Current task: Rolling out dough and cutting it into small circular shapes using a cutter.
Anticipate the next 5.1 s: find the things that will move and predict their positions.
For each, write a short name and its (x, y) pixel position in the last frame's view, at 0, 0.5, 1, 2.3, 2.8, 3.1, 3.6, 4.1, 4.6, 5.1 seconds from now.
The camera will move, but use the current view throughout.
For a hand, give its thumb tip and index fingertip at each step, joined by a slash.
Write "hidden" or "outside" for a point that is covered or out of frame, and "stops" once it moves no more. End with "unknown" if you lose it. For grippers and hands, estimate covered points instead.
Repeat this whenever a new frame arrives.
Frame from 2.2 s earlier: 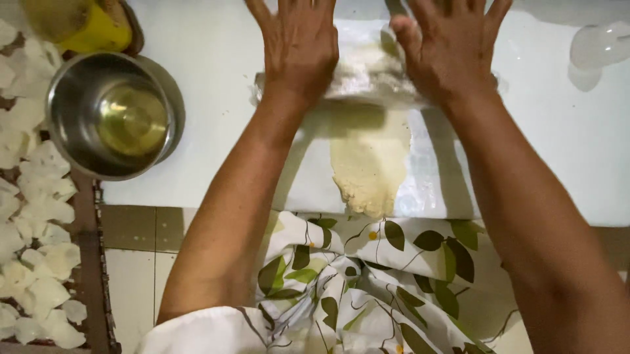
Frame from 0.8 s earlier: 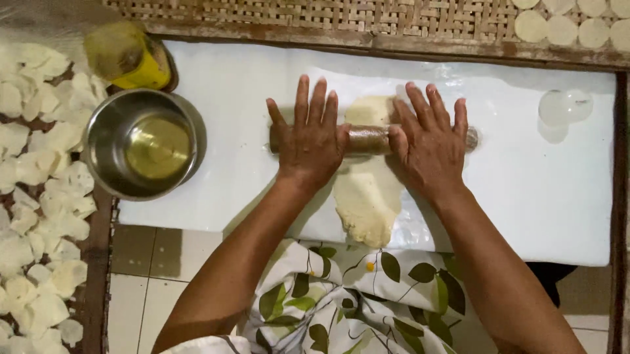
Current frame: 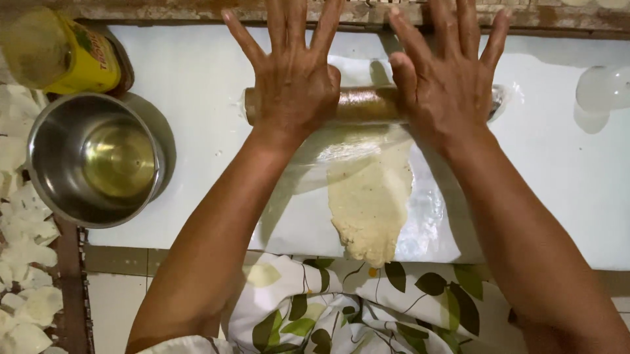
plastic-wrapped wooden rolling pin: (372, 104) (370, 82) (373, 88) (374, 157) (372, 181) (372, 189) (377, 204) (374, 212) (371, 215) (370, 240)
left hand: (315, 62)/outside (312, 19)/outside (326, 34)/outside (327, 120)/(302, 65) (324, 164)/(302, 125) (324, 177)/(304, 140) (321, 158)/(297, 112) (287, 186)/(284, 127) (300, 185)/(292, 132) (301, 189)/(301, 136)

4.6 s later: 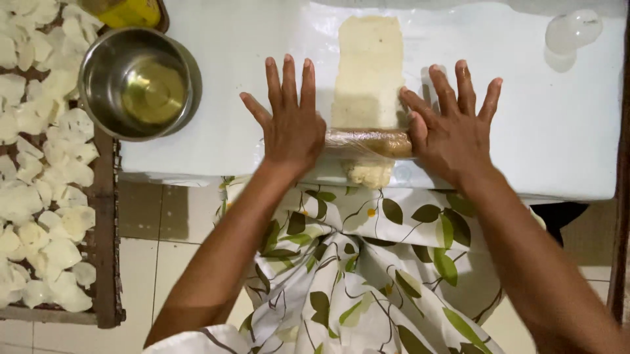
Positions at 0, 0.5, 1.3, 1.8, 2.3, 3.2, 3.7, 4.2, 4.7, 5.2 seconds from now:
plastic-wrapped wooden rolling pin: (374, 144) (373, 163) (374, 154) (374, 126) (375, 163) (383, 147) (383, 110) (387, 92) (386, 152) (391, 146)
left hand: (311, 118)/(306, 62) (312, 119)/(315, 64) (307, 121)/(327, 58) (328, 82)/(325, 32) (345, 182)/(351, 136) (357, 157)/(339, 128) (339, 82)/(348, 29) (336, 41)/outside (350, 151)/(334, 117) (329, 157)/(336, 126)
right hand: (411, 113)/(408, 88) (399, 123)/(403, 93) (411, 121)/(408, 94) (400, 100)/(404, 72) (411, 183)/(394, 138) (389, 165)/(389, 127) (393, 80)/(391, 58) (394, 45)/(402, 10) (396, 158)/(407, 116) (417, 167)/(412, 123)

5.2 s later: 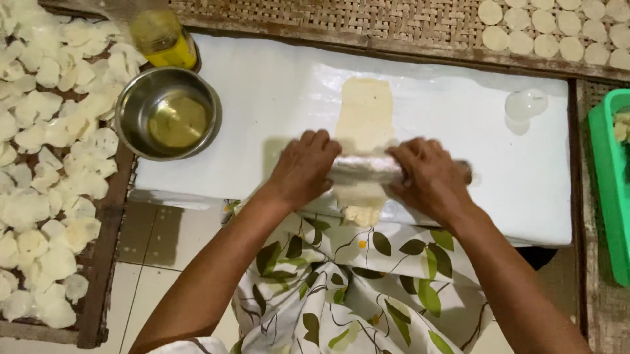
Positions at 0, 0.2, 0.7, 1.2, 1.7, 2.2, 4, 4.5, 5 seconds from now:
plastic-wrapped wooden rolling pin: (376, 169) (376, 138) (378, 112) (382, 84) (380, 106) (379, 143) (379, 70) stops
left hand: (326, 178)/(333, 152) (328, 148)/(339, 123) (357, 91)/(359, 51) (347, 50)/(361, 13) (357, 96)/(344, 60) (336, 162)/(339, 120) unknown
right hand: (396, 186)/(391, 151) (391, 157)/(394, 128) (385, 92)/(393, 94) (396, 50)/(399, 51) (386, 94)/(398, 64) (385, 164)/(390, 127) (398, 26)/outside unknown

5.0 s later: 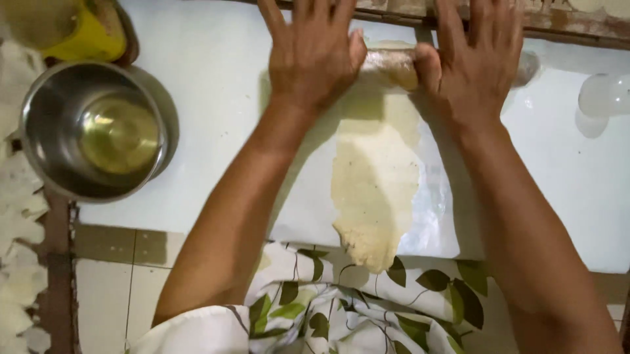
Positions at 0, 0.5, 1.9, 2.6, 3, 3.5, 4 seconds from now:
plastic-wrapped wooden rolling pin: (402, 69) (397, 110) (386, 145) (380, 188) (382, 189) (386, 205) (389, 210)
left hand: (354, 24)/outside (356, 34)/outside (339, 80)/(310, 31) (336, 174)/(314, 132) (328, 129)/(315, 85) (313, 169)/(323, 105) (310, 183)/(326, 121)
right hand: (417, 47)/outside (442, 29)/outside (426, 90)/(442, 47) (421, 166)/(423, 129) (411, 138)/(418, 97) (418, 161)/(428, 111) (421, 170)/(430, 123)

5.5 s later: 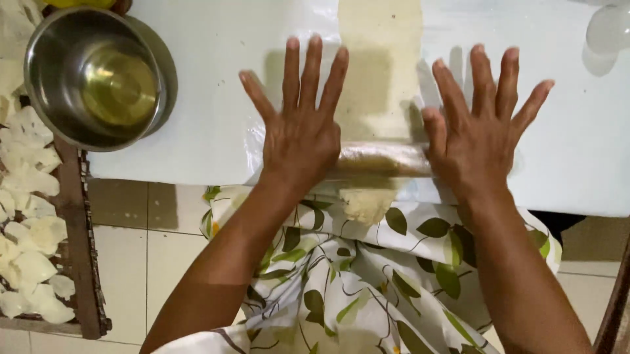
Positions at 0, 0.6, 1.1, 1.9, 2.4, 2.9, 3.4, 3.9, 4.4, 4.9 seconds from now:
plastic-wrapped wooden rolling pin: (388, 159) (389, 178) (399, 96) (406, 162) (407, 123) (409, 25) (406, 100) (409, 147) (422, 91) outside
left hand: (311, 114)/(340, 49) (347, 171)/(334, 130) (335, 6)/outside (338, 187)/(352, 142) (369, 106)/(351, 49) outside (365, 83)/(336, 30) (363, 159)/(360, 105) (354, 110)/(366, 75) outside
right hand: (426, 104)/(438, 59) (411, 184)/(421, 143) (437, 18)/outside (436, 187)/(427, 149) (414, 117)/(440, 71) outside (413, 97)/(438, 41) (425, 171)/(438, 124) (431, 122)/(438, 70) outside

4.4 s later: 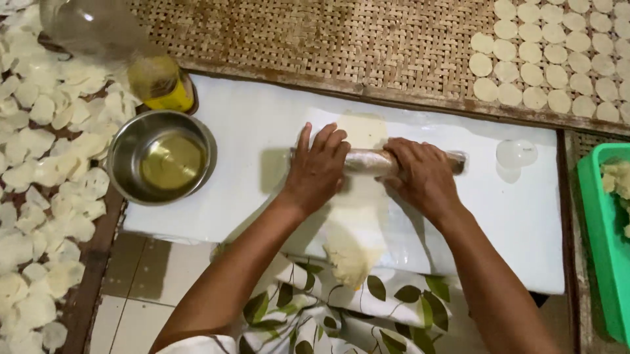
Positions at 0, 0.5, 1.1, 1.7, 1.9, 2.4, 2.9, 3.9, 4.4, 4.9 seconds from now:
plastic-wrapped wooden rolling pin: (378, 162) (372, 100) (377, 151) (354, 171) (328, 155) (252, 140) (228, 141) (226, 159) stops
small translucent plastic cup cutter: (516, 153) (516, 153) (516, 153) (516, 153) (516, 153) (516, 153) (516, 153) (504, 138) (350, 112) (333, 119)
left hand: (335, 174)/(343, 148) (355, 68)/(358, 25) (344, 162)/(343, 127) (320, 165)/(329, 157) (294, 155)/(301, 126) (309, 166)/(323, 127) (284, 164)/(298, 120) (286, 130)/(272, 104) (253, 118)/(246, 105) (252, 118)/(245, 105)
right hand: (386, 183)/(385, 149) (374, 70)/(382, 41) (384, 166)/(389, 134) (389, 187)/(381, 160) (349, 197)/(359, 165) (242, 164)/(260, 118) (283, 170)/(291, 138) (503, 151)/(512, 125) (366, 126)/(347, 99) (349, 127)/(325, 109)

